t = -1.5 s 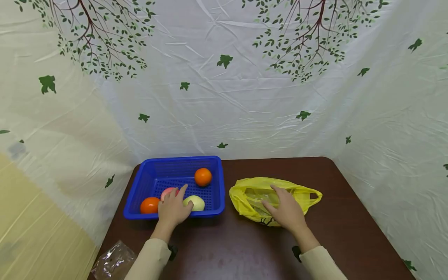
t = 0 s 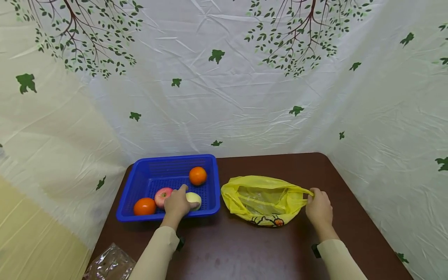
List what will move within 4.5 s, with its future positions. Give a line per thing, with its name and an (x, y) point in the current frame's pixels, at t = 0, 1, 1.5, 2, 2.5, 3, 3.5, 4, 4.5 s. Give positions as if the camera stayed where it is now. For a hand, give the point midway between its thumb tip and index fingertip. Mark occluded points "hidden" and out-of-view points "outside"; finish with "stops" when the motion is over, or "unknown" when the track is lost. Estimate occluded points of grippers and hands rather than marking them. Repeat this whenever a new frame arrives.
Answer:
pale yellow round fruit: (193, 201) (234, 178) (261, 195) (266, 204) (267, 204) (268, 204) (270, 209) stops
left hand: (202, 195) (238, 173) (266, 189) (274, 198) (274, 199) (274, 200) (247, 180) (183, 183) (182, 193)

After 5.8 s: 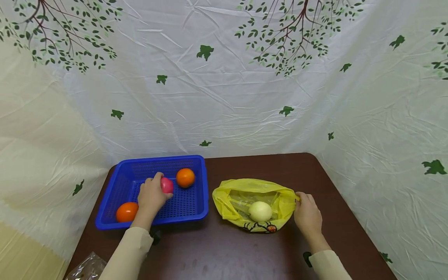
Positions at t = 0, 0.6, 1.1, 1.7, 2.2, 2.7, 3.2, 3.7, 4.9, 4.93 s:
red apple: (165, 186) (223, 170) (244, 191) (244, 199) (243, 200) stops
left hand: (177, 183) (232, 169) (255, 187) (254, 194) (253, 196) (256, 196) (209, 162) (196, 167) (198, 174) (198, 173)

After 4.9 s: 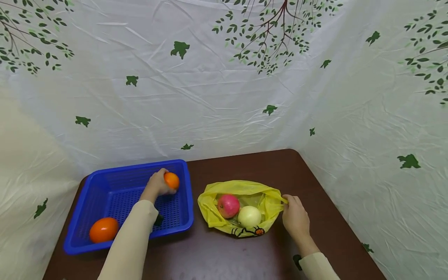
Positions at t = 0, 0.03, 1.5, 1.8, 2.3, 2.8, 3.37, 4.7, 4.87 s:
orange: (171, 181) (171, 181) (262, 193) (258, 196) (258, 198) (257, 200) (259, 204) stops
left hand: (180, 181) (180, 180) (271, 192) (267, 194) (264, 197) (266, 198) (213, 180) (121, 224) (121, 226)

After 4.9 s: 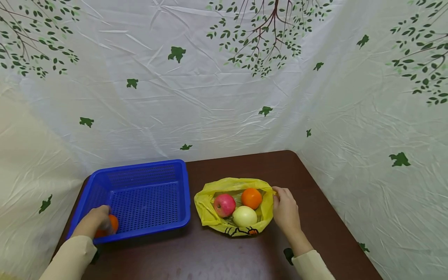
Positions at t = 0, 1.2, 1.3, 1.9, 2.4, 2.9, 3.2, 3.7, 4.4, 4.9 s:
glossy orange fruit: (109, 225) (176, 181) (194, 180) (245, 188) (236, 189) (234, 194) (233, 194) (235, 207) stops
blue plastic basket: (134, 200) (134, 200) (134, 200) (134, 200) (134, 200) (134, 200) (134, 200) (134, 200) (122, 200) (121, 201)
left hand: (122, 222) (188, 179) (204, 177) (252, 183) (247, 185) (247, 190) (248, 186) (207, 199) (192, 203) (219, 207)

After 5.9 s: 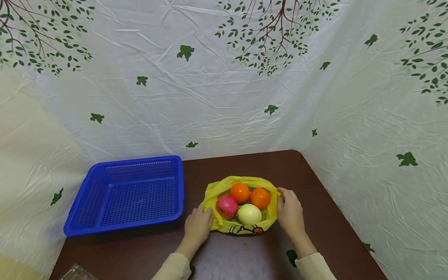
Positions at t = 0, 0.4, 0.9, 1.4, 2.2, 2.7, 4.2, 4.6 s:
yellow plastic bag: (241, 205) (241, 204) (243, 203) (246, 206) (244, 214) (242, 221) (233, 215) (231, 220)
left hand: (219, 214) (218, 210) (214, 200) (219, 194) (222, 193) (234, 184) (263, 209) (253, 206)
right hand: (283, 192) (285, 192) (291, 186) (294, 178) (293, 175) (276, 191) (259, 207) (253, 202)

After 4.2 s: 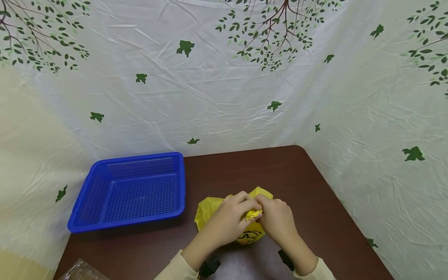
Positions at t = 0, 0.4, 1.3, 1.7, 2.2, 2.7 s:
yellow plastic bag: (234, 218) (233, 223) (240, 245) (239, 246) (243, 244) hidden
left hand: (266, 212) (255, 208) (261, 238) (260, 235) (231, 248) unknown
right hand: (262, 209) (256, 204) (260, 224) (266, 217) (287, 211) unknown

